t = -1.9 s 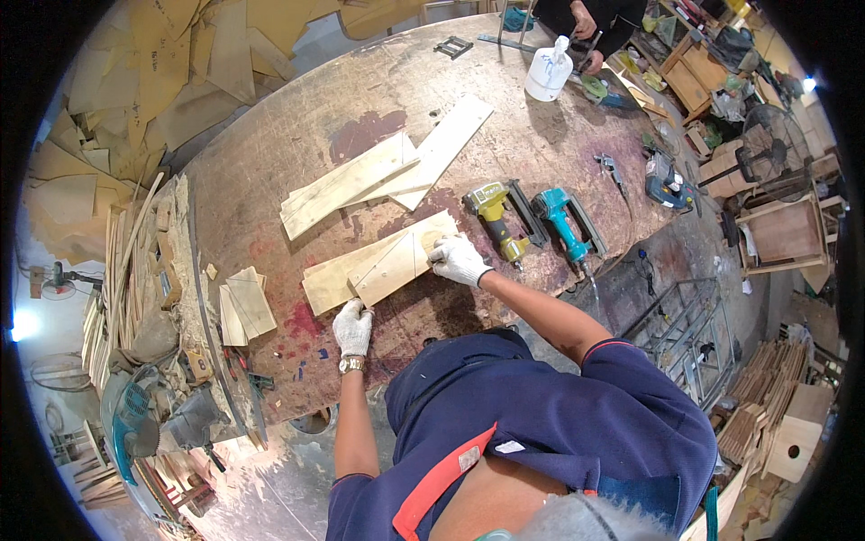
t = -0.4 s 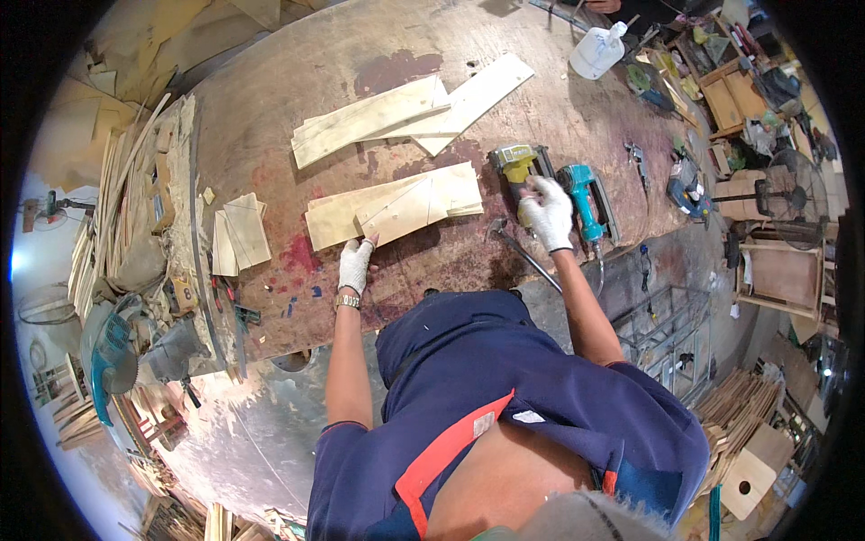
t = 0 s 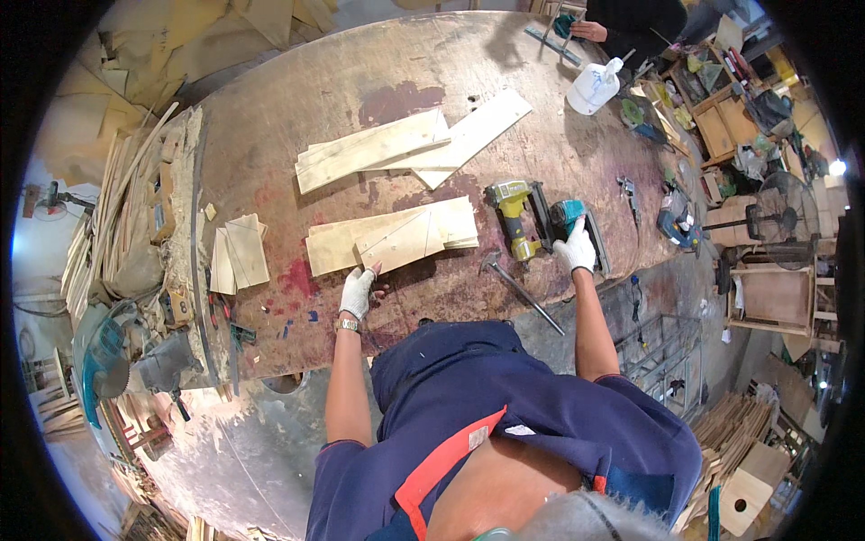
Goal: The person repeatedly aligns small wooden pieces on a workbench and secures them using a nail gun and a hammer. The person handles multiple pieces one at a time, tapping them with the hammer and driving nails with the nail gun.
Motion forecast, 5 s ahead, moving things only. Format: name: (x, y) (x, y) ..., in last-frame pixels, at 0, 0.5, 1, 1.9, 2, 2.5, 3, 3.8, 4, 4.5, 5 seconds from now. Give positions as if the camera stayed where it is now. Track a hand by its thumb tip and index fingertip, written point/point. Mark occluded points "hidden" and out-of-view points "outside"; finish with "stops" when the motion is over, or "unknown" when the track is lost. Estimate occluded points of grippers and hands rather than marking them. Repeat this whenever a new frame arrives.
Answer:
teal nail gun: (574, 230) (572, 228) (573, 228) (572, 232) (572, 231) (584, 216) (492, 231) (445, 244) (434, 244) (435, 242) (579, 202)
left hand: (377, 263)/(375, 268) (376, 265)/(377, 267) (378, 263)/(378, 263) (379, 270)/(379, 270) (378, 271)/(379, 271) (378, 263)/(379, 266) (385, 259)/(383, 267) (389, 254)/(379, 264) (389, 253)/(366, 259) (389, 255)/(362, 259) (396, 263)/(404, 270)
right hand: (557, 243)/(585, 214) (556, 242)/(585, 213) (557, 243)/(584, 214) (556, 247)/(584, 218) (556, 246)/(584, 217) (578, 219)/(596, 203) (501, 237)/(497, 212) (458, 244)/(452, 219) (443, 242)/(445, 220) (448, 244)/(449, 223) (578, 213)/(590, 192)

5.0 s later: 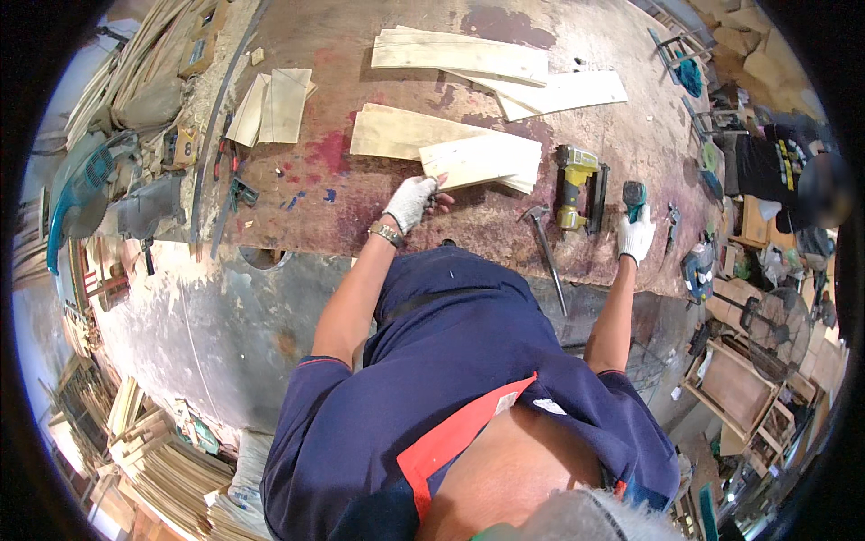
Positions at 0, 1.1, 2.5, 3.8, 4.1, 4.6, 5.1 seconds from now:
teal nail gun: (634, 207) (619, 227) stops
claw hammer: (546, 254) (495, 170) (540, 188) (481, 151) (479, 159) (549, 208) (545, 236)
short pencil-marked wooden piece: (468, 161) (434, 178) (476, 131) (479, 133) (479, 129) (482, 120) (282, 96)
left hand: (444, 175)/(446, 186) (425, 204)/(424, 209) (432, 170)/(441, 145) (437, 166)/(438, 128) (443, 173)/(433, 126) (468, 156)/(471, 139) (264, 101)/(241, 112)
right hand: (625, 215)/(644, 204) (506, 204)/(503, 177) (540, 209)/(545, 194) (488, 174)/(491, 164) (488, 178)/(490, 169) (548, 225)/(550, 221) (540, 256)/(555, 240)

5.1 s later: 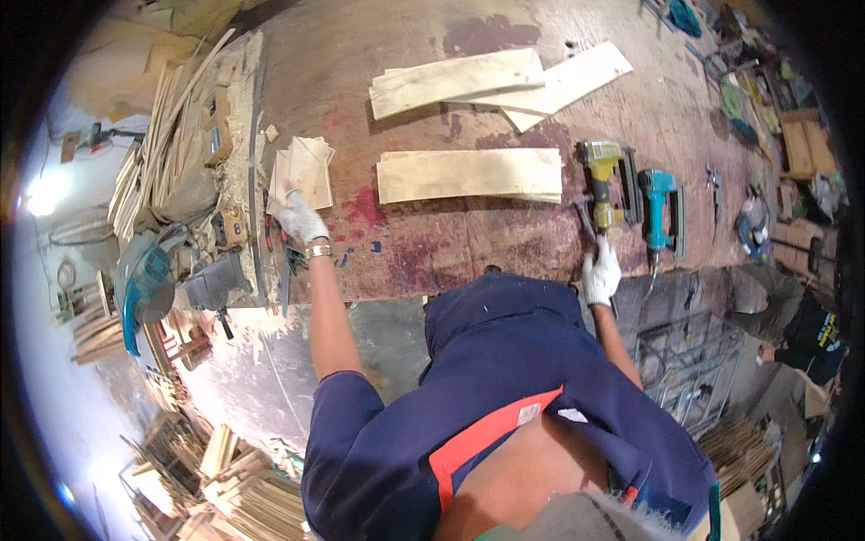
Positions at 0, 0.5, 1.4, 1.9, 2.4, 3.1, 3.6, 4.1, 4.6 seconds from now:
long pencil-marked wooden slat: (457, 80) (459, 82) (457, 134) (463, 172) (481, 228) stops
long pencil-marked wooden slat: hidden hidden (449, 117) (451, 138) (447, 146) stops
stack of plain wooden slats: (469, 174) (469, 174) (467, 215) (478, 228) (471, 212) stops
left hand: (287, 181)/(272, 192) (468, 117)/(445, 81) (469, 123)/(446, 109) (467, 188)/(464, 143) (444, 259)/(401, 231) (412, 281)/(392, 268) (401, 276)/(392, 270) stops
right hand: (589, 254)/(601, 235) (576, 250)/(586, 231) (496, 231)/(472, 188) (545, 214)/(560, 188) (565, 221)/(570, 219) (568, 247)/(575, 232) stops

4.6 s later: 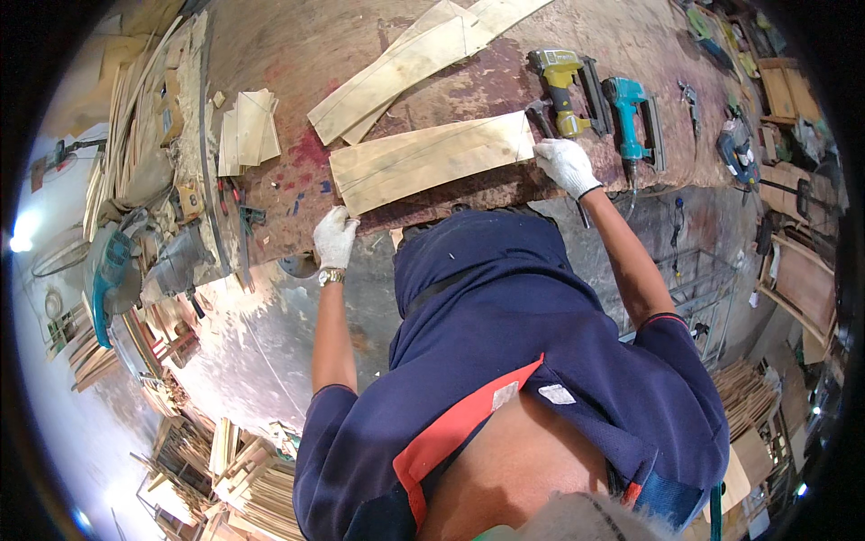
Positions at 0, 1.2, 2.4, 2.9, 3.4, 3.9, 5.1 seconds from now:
teal nail gun: (631, 119) (631, 119) (634, 111) (547, 134) (526, 150) (465, 155) (626, 127)
claw hammer: (547, 128) (547, 128) (547, 128) (547, 128) (547, 128) (547, 128) (558, 145)
long pencil-marked wooden slat: (434, 160) (436, 163) (442, 154) (421, 159) (413, 164) (394, 173) (382, 134)
left hand: (355, 221)/(347, 217) (353, 201)/(346, 194) (373, 196)/(369, 193) (371, 199)/(366, 201) (368, 200)/(363, 202) (370, 196)/(354, 203) (343, 201)/(352, 198)
right hand: (537, 160)/(539, 156) (530, 135)/(535, 130) (621, 120)/(650, 91) (546, 147)/(540, 131) (520, 156)/(523, 140) (467, 176)/(464, 153) (564, 170)/(576, 154)

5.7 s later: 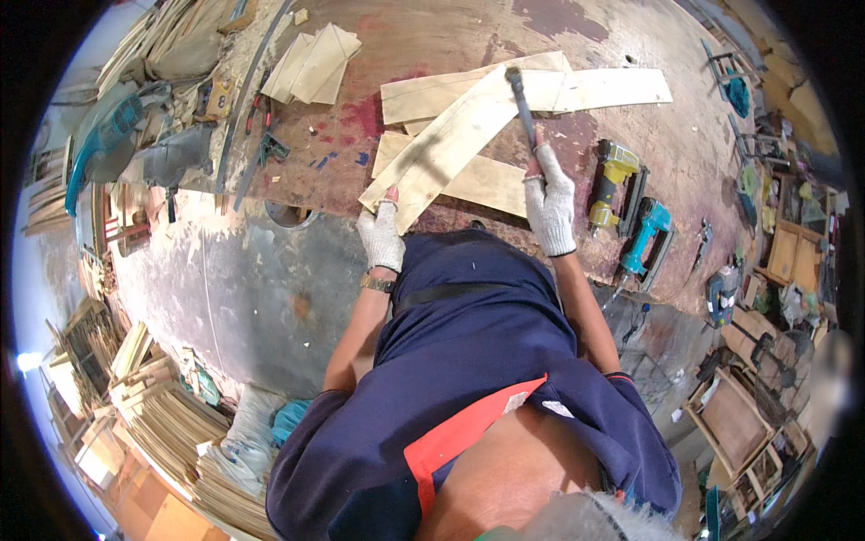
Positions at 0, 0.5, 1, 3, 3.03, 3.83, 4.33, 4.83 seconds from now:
claw hammer: (527, 119) (502, 133) (462, 156) (505, 155) (499, 155) (459, 172) (578, 176) (537, 198)
long pencil-marked wooden slat: (446, 145) (447, 143) (444, 150) (481, 148) (480, 148) (485, 138) (479, 139) (460, 138)
left hand: (389, 189)/(392, 187) (393, 191)/(396, 189) (397, 192)/(397, 189) (445, 211)/(409, 162) (445, 211)/(409, 162) (430, 208)/(414, 157) (415, 210)/(413, 159) (400, 181)/(406, 187)
right hand: (532, 164)/(538, 137) (524, 162)/(526, 143) (505, 188)/(498, 189) (525, 184)/(520, 176) (520, 184)/(515, 176) (489, 185)/(492, 184) (575, 197)/(570, 205) (541, 214)/(543, 215)

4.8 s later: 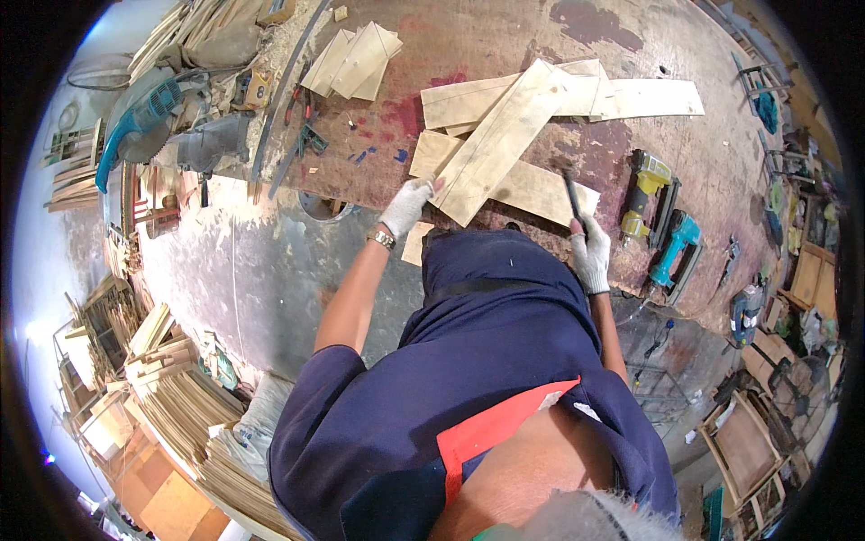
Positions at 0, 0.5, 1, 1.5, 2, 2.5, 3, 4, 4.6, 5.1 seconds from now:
claw hammer: (573, 203) (511, 176) (514, 150) (562, 130) (619, 221) (614, 206) (614, 205) stops
long pencil-marked wooden slat: (499, 141) (504, 140) (500, 138) (500, 138) (336, 44) (329, 33) stops
long pencil-marked wooden slat: (493, 99) (493, 99) (493, 99) (493, 99) (493, 99) (543, 98) (548, 175) (521, 182) (521, 192) (520, 193)
left hand: (438, 180)/(443, 186) (449, 189)/(451, 194) (450, 190)/(454, 191) (450, 196)/(451, 190) (291, 108)/(297, 107) (482, 127)/(482, 84) (460, 183)/(464, 134) (417, 212)/(402, 191) (408, 210)/(403, 205) (403, 210)/(399, 199)
right hand: (575, 221)/(576, 222) (534, 201)/(536, 194) (537, 180)/(540, 176) (569, 156)/(573, 154) (620, 240)/(621, 242) (611, 237)/(626, 223) (615, 233)/(619, 227) (591, 226)/(596, 222) (589, 240)/(590, 233) (588, 240)/(591, 235)

